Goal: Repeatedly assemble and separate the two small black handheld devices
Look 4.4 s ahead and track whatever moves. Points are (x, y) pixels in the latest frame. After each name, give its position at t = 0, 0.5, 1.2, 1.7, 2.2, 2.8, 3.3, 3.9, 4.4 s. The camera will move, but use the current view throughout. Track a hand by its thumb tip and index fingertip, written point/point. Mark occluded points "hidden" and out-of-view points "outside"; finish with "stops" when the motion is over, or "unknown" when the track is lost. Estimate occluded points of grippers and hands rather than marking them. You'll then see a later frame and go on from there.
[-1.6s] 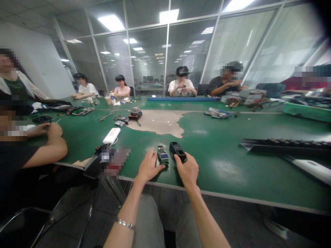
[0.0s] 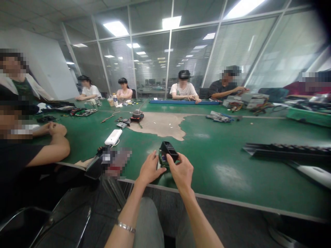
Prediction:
black handheld device casing: (169, 152) (165, 153) (165, 157) (166, 150) (181, 155) (179, 156) (179, 156) (178, 154) (166, 150)
right hand: (171, 156)/(174, 154) (164, 156)/(170, 155) (163, 163)/(171, 158) (165, 155)/(170, 151) (180, 159)/(186, 157) (178, 161)/(188, 157) (178, 161)/(185, 159) (179, 159)/(183, 158) (167, 154)/(172, 153)

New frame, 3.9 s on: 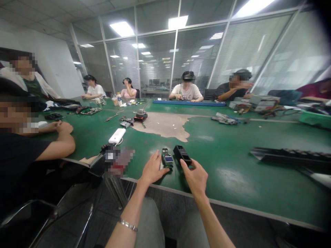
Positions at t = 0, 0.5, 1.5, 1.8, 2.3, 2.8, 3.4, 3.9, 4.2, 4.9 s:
black handheld device casing: (182, 156) (170, 151) (168, 157) (168, 157) (184, 153) (184, 157) (183, 157) (179, 154) (171, 152) (167, 156)
right hand: (183, 160)/(187, 160) (171, 155)/(175, 154) (166, 163)/(173, 160) (167, 161)/(172, 159) (184, 158)/(189, 155) (183, 162)/(190, 160) (182, 161)/(189, 160) (180, 159)/(184, 160) (171, 156)/(176, 155) (166, 161)/(172, 160)

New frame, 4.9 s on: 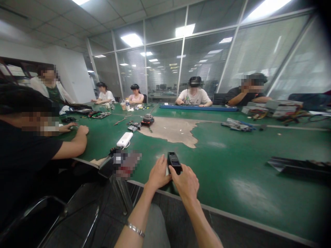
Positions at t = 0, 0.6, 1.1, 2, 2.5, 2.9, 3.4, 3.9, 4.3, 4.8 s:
black handheld device casing: (174, 162) (174, 162) (188, 157) (191, 164) (191, 164) (188, 158) (177, 157) (174, 163) (175, 162) (179, 155)
left hand: (172, 175)/(168, 159) (171, 175)/(168, 158) (176, 176)/(169, 159) (177, 175)/(170, 161) (177, 175)/(172, 162) (178, 178)/(169, 159) (177, 179)/(169, 159) (172, 175)/(168, 158) (170, 174)/(169, 159) (176, 177)/(170, 161)
right hand: (173, 167)/(179, 166) (172, 167)/(178, 165) (187, 163)/(193, 161) (188, 169)/(201, 166) (190, 169)/(196, 169) (189, 164)/(192, 165) (176, 162)/(181, 162) (174, 169)/(179, 166) (172, 168)/(180, 166) (181, 161)/(185, 160)

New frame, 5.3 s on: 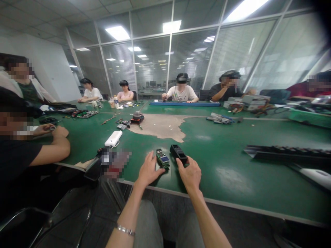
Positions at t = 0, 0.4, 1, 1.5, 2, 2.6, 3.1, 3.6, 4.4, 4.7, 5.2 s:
black handheld device casing: (178, 155) (177, 156) (178, 157) (166, 152) (163, 154) (163, 157) (165, 148) (177, 155) (177, 156) (177, 154) (165, 151)
right hand: (179, 159)/(185, 157) (176, 162)/(184, 159) (177, 160)/(182, 162) (167, 156)/(171, 157) (162, 158)/(167, 159) (161, 163)/(170, 159) (165, 155)/(170, 153) (177, 159)/(183, 157) (177, 161)/(186, 157) (177, 158)/(181, 158) (165, 156)/(169, 156)

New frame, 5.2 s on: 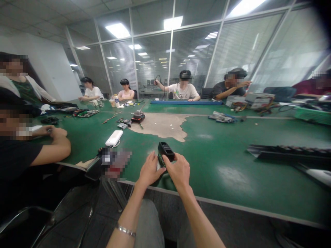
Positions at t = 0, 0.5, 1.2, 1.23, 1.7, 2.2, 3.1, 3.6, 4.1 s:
black handheld device casing: (166, 152) (164, 155) (164, 158) (164, 158) (164, 153) (180, 154) (179, 156) (177, 154) (166, 151)
right hand: (167, 156)/(171, 156) (164, 160)/(169, 158) (162, 164)/(170, 159) (162, 164)/(170, 159) (165, 158)/(169, 155) (180, 158)/(186, 156) (178, 161)/(186, 158) (177, 158)/(182, 159) (166, 156)/(171, 157)

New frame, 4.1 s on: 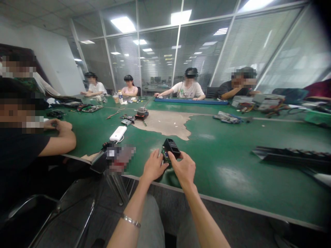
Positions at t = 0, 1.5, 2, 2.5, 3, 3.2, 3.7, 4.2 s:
black handheld device casing: (172, 148) (169, 154) (170, 154) (173, 147) (187, 153) stops
right hand: (172, 153)/(176, 154) (166, 158)/(174, 155) (168, 159)/(175, 156) (175, 153)/(179, 148) (187, 157)/(192, 153) (186, 158)/(191, 155) stops

